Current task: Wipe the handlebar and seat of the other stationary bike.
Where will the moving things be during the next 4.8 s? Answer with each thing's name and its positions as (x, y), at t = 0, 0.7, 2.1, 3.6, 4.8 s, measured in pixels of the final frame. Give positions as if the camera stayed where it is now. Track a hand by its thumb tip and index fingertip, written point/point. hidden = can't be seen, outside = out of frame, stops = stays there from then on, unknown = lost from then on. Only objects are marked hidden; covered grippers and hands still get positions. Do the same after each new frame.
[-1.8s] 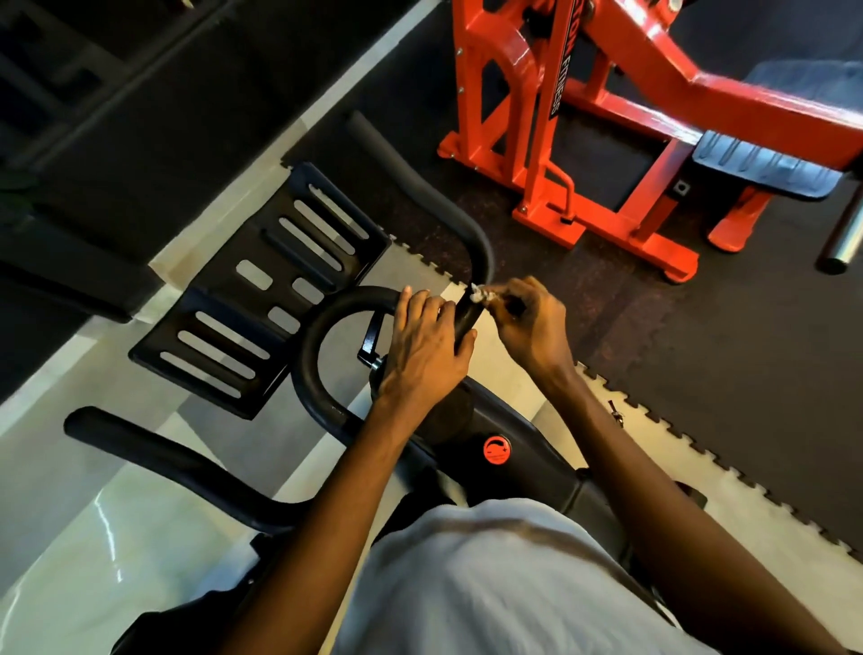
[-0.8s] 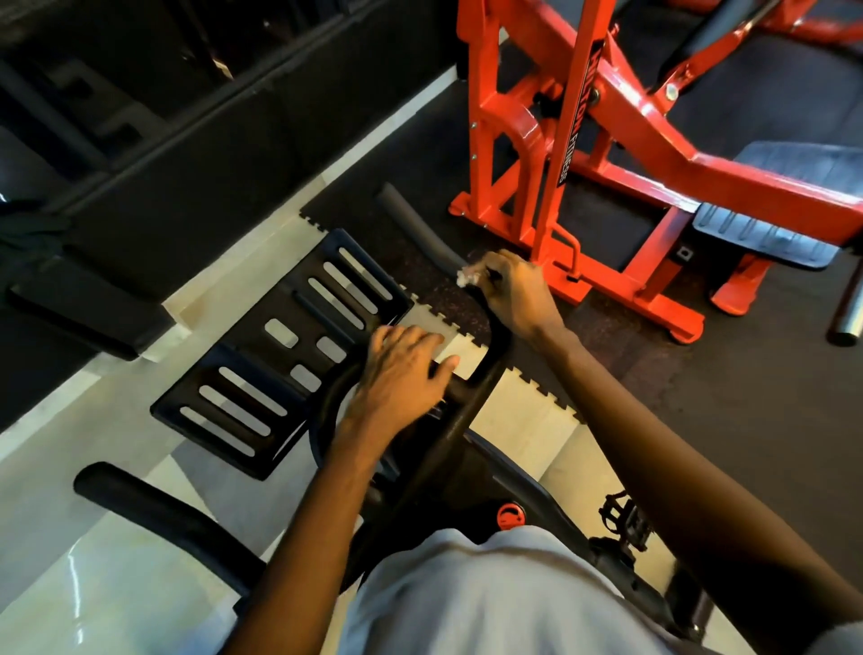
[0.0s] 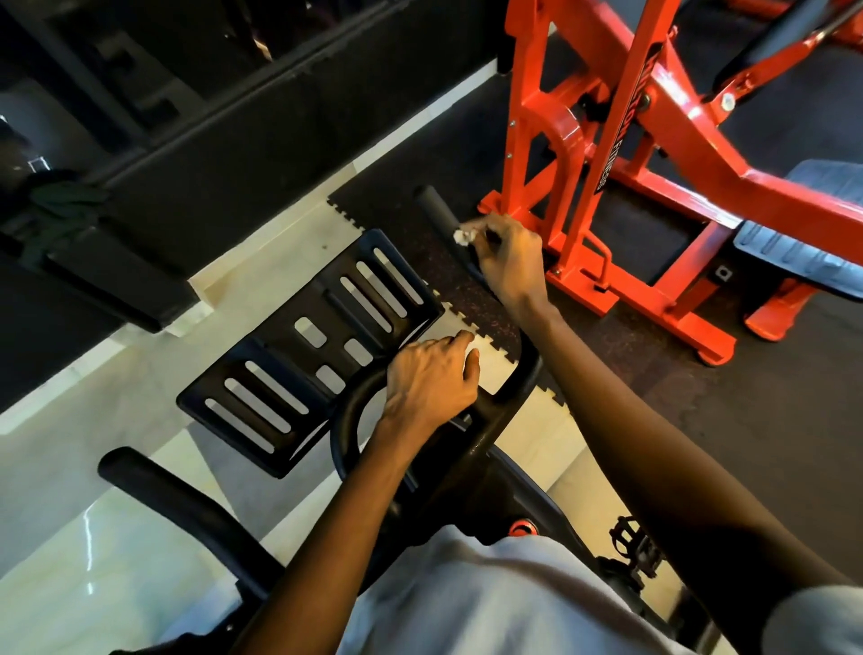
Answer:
small crumpled white wipe: (464, 236) (440, 226) (379, 245) (220, 391) (267, 432)
left hand: (473, 352)/(467, 338) (453, 374)/(442, 352) (347, 327)/(322, 287) (167, 400)/(193, 373) (171, 400)/(197, 375)
right hand: (478, 240)/(467, 226) (451, 230)/(447, 217) (395, 251)/(394, 239) (244, 400)/(224, 386) (276, 439)/(266, 426)

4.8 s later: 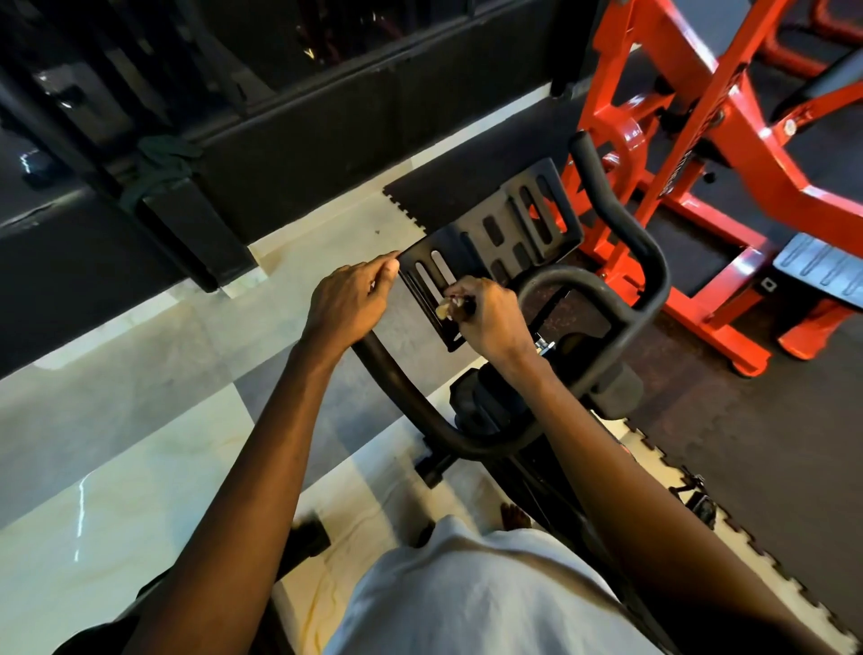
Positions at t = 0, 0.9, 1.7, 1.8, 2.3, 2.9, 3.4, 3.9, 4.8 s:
small crumpled white wipe: (446, 309) (416, 255) (429, 245) (433, 255) (453, 318) (463, 302) (471, 230) (485, 251) (478, 239)
left hand: (391, 262)/(392, 256) (391, 265)/(389, 261) (401, 261)/(396, 246) (400, 262)/(397, 245) (400, 260)/(397, 243) (413, 261)/(409, 237) (440, 243)/(437, 223) (442, 249)/(433, 226) (453, 258)/(429, 228)
right hand: (453, 316)/(446, 304) (425, 265)/(413, 255) (442, 265)/(429, 244) (452, 278)/(436, 257) (458, 325)/(451, 323) (472, 307)/(463, 303) (475, 243)/(475, 234) (496, 260)/(485, 249) (491, 253)/(479, 240)

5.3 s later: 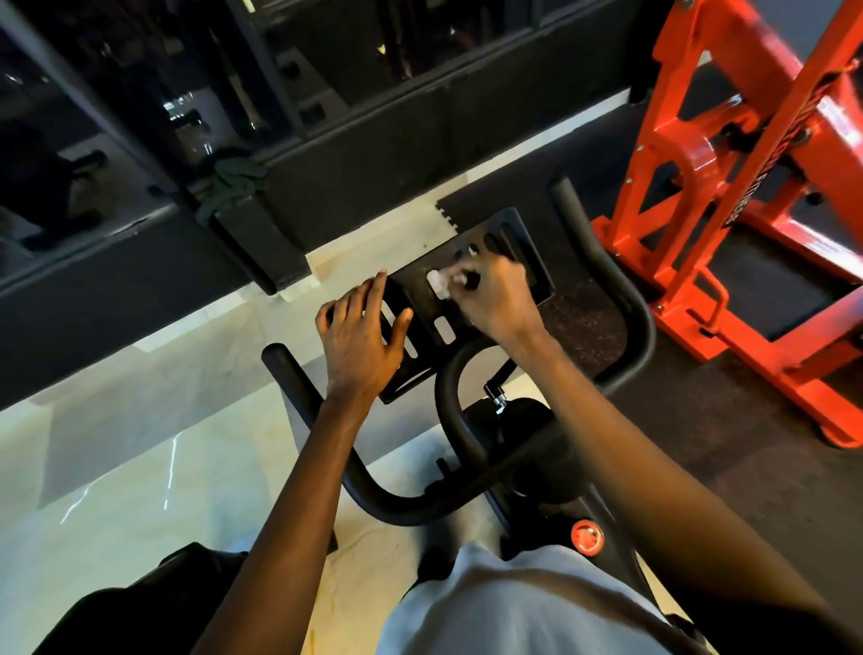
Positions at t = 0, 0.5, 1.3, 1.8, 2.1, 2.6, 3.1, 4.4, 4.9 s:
small crumpled white wipe: (440, 282) (461, 300) (427, 262) (472, 257) (475, 259) (486, 278) (492, 291) (469, 237) (471, 228)
left hand: (402, 310)/(377, 277) (410, 297)/(389, 263) (402, 294)/(396, 261) (443, 276)/(435, 239) (450, 274)/(439, 239) (450, 274)/(439, 240) (450, 273)/(438, 241) stops
right hand: (449, 284)/(441, 276) (473, 310)/(465, 301) (437, 265)/(427, 253) (480, 271)/(470, 257) (481, 263)/(473, 253) (491, 284)/(480, 274) (495, 292)/(485, 282) (478, 241)/(468, 230) (480, 236)/(471, 226)

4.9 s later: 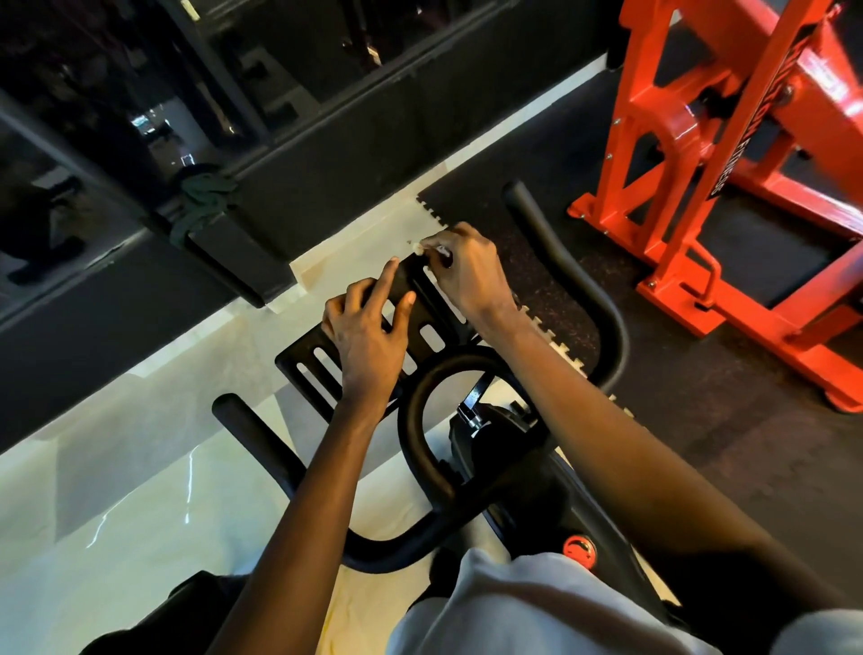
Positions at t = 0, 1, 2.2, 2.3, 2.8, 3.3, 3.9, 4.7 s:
small crumpled white wipe: (422, 249) (467, 320) (473, 301) (474, 305) (454, 255) (504, 305) (451, 345) (373, 405)
left hand: (409, 298)/(389, 266) (410, 295)/(394, 258) (411, 288)/(397, 254) (409, 288)/(396, 252) (411, 297)/(401, 253) (410, 296)/(399, 243) (406, 302)/(396, 250) (342, 348)/(340, 299)
right hand: (433, 257)/(422, 246) (477, 324)/(471, 317) (484, 314)/(476, 301) (482, 313)/(485, 306) (462, 268)/(457, 262) (513, 321)/(516, 321) (490, 330)/(493, 334) (374, 408)/(384, 411)

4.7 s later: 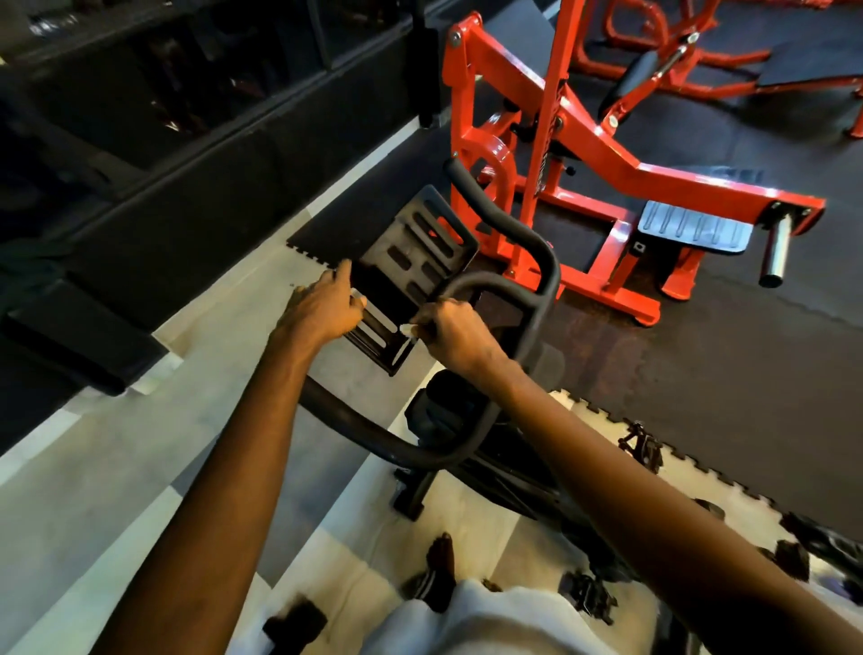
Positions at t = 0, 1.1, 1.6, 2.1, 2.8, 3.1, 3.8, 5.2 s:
small crumpled white wipe: (409, 330) (693, 383) outside outside outside outside outside outside
left hand: (363, 295)/(345, 259) (495, 265)/(502, 243) (683, 339)/(698, 317) (840, 500)/(850, 474) (813, 539)/(820, 526) (812, 538)/(813, 524) (814, 537)/(816, 524) (824, 521)/(828, 523)
right hand: (412, 329)/(417, 333) (712, 392)/(709, 386) outside outside outside outside outside outside

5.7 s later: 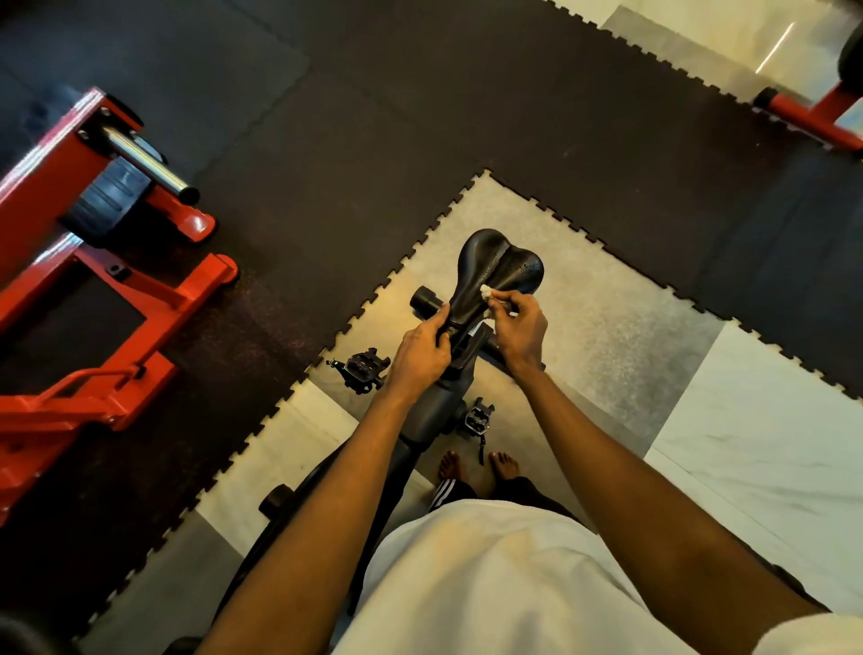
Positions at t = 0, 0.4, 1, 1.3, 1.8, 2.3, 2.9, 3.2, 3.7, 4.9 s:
small crumpled white wipe: (487, 292) (490, 303) (510, 283) (539, 258) (521, 249) (495, 260) (471, 286) (487, 250) (507, 239) (477, 251)
left hand: (449, 334)/(444, 303) (468, 324)/(454, 299) (465, 323)/(457, 308) (463, 324)/(456, 317) (474, 307)/(444, 303) (472, 306)/(443, 304) (466, 325)/(438, 310) (461, 325)/(431, 308) (510, 298)/(475, 327) (509, 267)/(487, 321)
right hand: (495, 301)/(497, 294) (494, 314)/(495, 311) (519, 296)/(518, 287) (547, 269)/(546, 263) (529, 258)/(521, 249) (508, 266)/(497, 259) (485, 298)/(467, 287) (498, 257)/(486, 248) (517, 238)/(506, 238) (489, 243)/(478, 250)

